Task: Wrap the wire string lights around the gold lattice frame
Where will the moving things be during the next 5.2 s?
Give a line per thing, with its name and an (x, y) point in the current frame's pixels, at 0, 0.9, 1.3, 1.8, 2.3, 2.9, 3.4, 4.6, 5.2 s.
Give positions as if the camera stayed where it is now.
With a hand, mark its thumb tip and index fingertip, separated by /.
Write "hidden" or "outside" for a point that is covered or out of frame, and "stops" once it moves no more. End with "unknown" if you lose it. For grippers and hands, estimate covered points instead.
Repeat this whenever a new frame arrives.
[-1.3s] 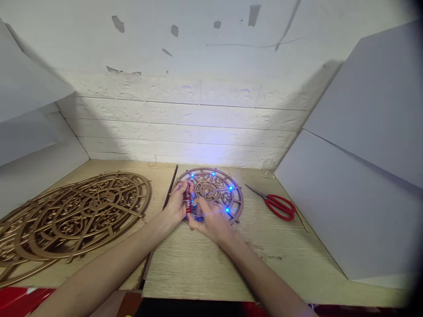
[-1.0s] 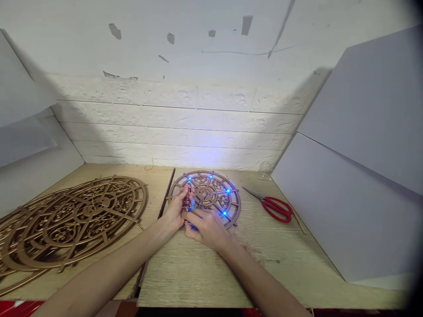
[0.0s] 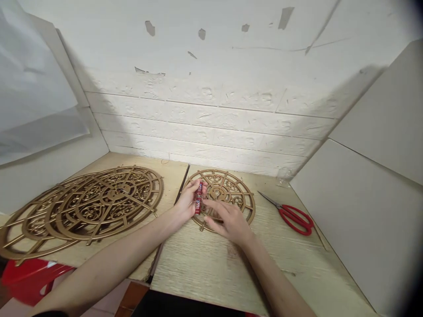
red battery: (199, 198) (197, 198) (197, 198) (199, 199) (199, 200) (199, 200) (199, 200) (175, 178) (188, 188)
thin wire string lights: (208, 200) (234, 189) (209, 196) (206, 200) (207, 199) (220, 189) stops
left hand: (202, 181)/(200, 181) (202, 181)/(200, 182) (202, 181)/(199, 182) (203, 182)/(202, 183) (203, 183)/(202, 184) (204, 183)/(202, 183) (203, 184)/(202, 183) (179, 156)/(176, 152) (197, 169)/(200, 168)
right hand: (207, 215)/(203, 203) (244, 187)/(251, 172) (211, 201)/(208, 196) (206, 205)/(203, 201) (210, 202)/(206, 199) (226, 193)/(224, 187) (224, 195)/(218, 189) (220, 192)/(221, 193) (221, 191)/(221, 193)

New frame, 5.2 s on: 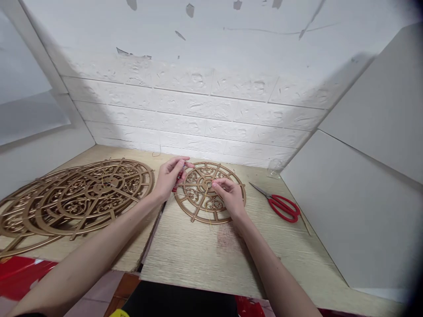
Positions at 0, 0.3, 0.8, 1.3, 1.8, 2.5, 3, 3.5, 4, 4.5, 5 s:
red battery: (178, 180) (189, 194) (190, 197) (190, 197) (190, 198) (190, 195) (189, 191) (189, 193) (189, 189) stops
thin wire string lights: (210, 183) (207, 184) (205, 185) (205, 185) (206, 186) (209, 181) (200, 188) (198, 195) (196, 199) stops
left hand: (187, 160)/(190, 159) (205, 185)/(207, 176) (208, 188)/(210, 178) (208, 188)/(208, 181) (207, 187)/(206, 182) (205, 180)/(202, 178) (201, 175)/(196, 173) (200, 175)/(196, 175) (196, 174)/(193, 174) stops
right hand: (212, 183)/(212, 184) (208, 184)/(208, 185) (207, 185)/(205, 186) (207, 186)/(205, 186) (206, 186)/(205, 187) (213, 181)/(210, 178) (202, 193)/(197, 191) (198, 200)/(197, 201) (197, 202)/(195, 206) (193, 207)/(193, 209) (193, 207)/(194, 207)

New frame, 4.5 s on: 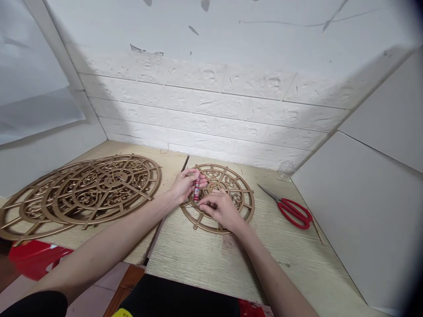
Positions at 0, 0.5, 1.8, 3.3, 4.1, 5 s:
thin wire string lights: (200, 201) (202, 201) (205, 193) (211, 190) (220, 191) (225, 183)
right hand: (199, 205)/(199, 207) (199, 205)/(200, 206) (200, 202)/(197, 202) (217, 194)/(210, 197) (218, 188)/(217, 188) (222, 184)/(223, 180)

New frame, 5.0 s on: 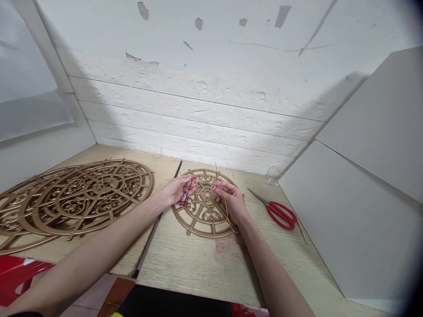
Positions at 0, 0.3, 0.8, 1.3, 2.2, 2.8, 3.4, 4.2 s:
red battery: (186, 193) (186, 192) (186, 197) (179, 185) (173, 164) (182, 167) (181, 167) (194, 184)
thin wire string lights: (217, 188) (224, 181) (230, 184) (244, 180) (252, 188) (252, 188) (248, 182) (213, 195)
left hand: (193, 178)/(193, 176) (193, 179)/(193, 177) (200, 183)/(201, 181) (192, 168)/(186, 166) (180, 159)/(173, 153) (190, 167)/(186, 159) (190, 166)/(188, 164) (199, 184)/(204, 184)
right hand: (215, 189)/(216, 185) (221, 185)/(224, 181) (235, 180)/(239, 175) (253, 176)/(258, 173) (264, 175)/(265, 175) (262, 175)/(264, 176) (253, 178)/(256, 175) (214, 195)/(209, 193)

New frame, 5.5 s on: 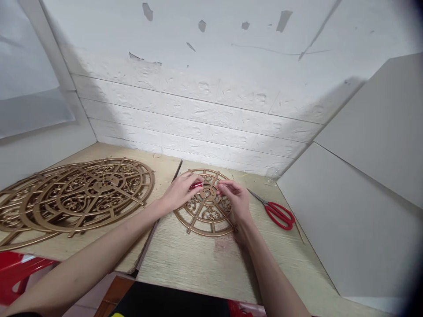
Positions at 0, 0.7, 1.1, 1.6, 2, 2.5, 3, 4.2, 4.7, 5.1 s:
red battery: (196, 185) (196, 185) (187, 173) (183, 173) (187, 177) (191, 181) (192, 182) (194, 192) (190, 201) (189, 196)
thin wire string lights: (218, 186) (239, 188) (237, 184) (202, 196) (204, 193) (199, 199) (213, 186) (206, 187) (206, 185) (198, 194)
left hand: (203, 187)/(204, 183) (203, 188)/(205, 184) (194, 175)/(194, 172) (189, 174)/(190, 172) (190, 177)/(191, 175) (193, 182)/(195, 180) (197, 184)/(199, 181) (207, 190)/(209, 184) (207, 188)/(206, 184) (203, 180)/(200, 178)
right hand: (219, 185)/(218, 184) (240, 179)/(241, 178) (242, 181)/(239, 180) (207, 197)/(200, 198) (208, 193)/(204, 193) (198, 199)/(201, 204) (213, 186)/(214, 181) (207, 189)/(203, 189) (211, 187)/(206, 186) (199, 199)/(195, 200)

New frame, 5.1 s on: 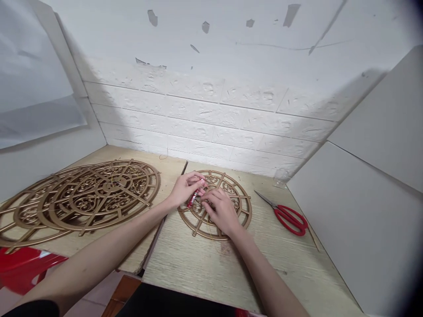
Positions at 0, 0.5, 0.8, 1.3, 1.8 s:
thin wire string lights: (204, 195) (201, 199) (203, 201) (204, 198) (209, 189)
right hand: (204, 201)/(200, 201) (201, 207)/(199, 206) (203, 206)/(202, 208) (205, 199)/(205, 203) (211, 193)/(209, 184)

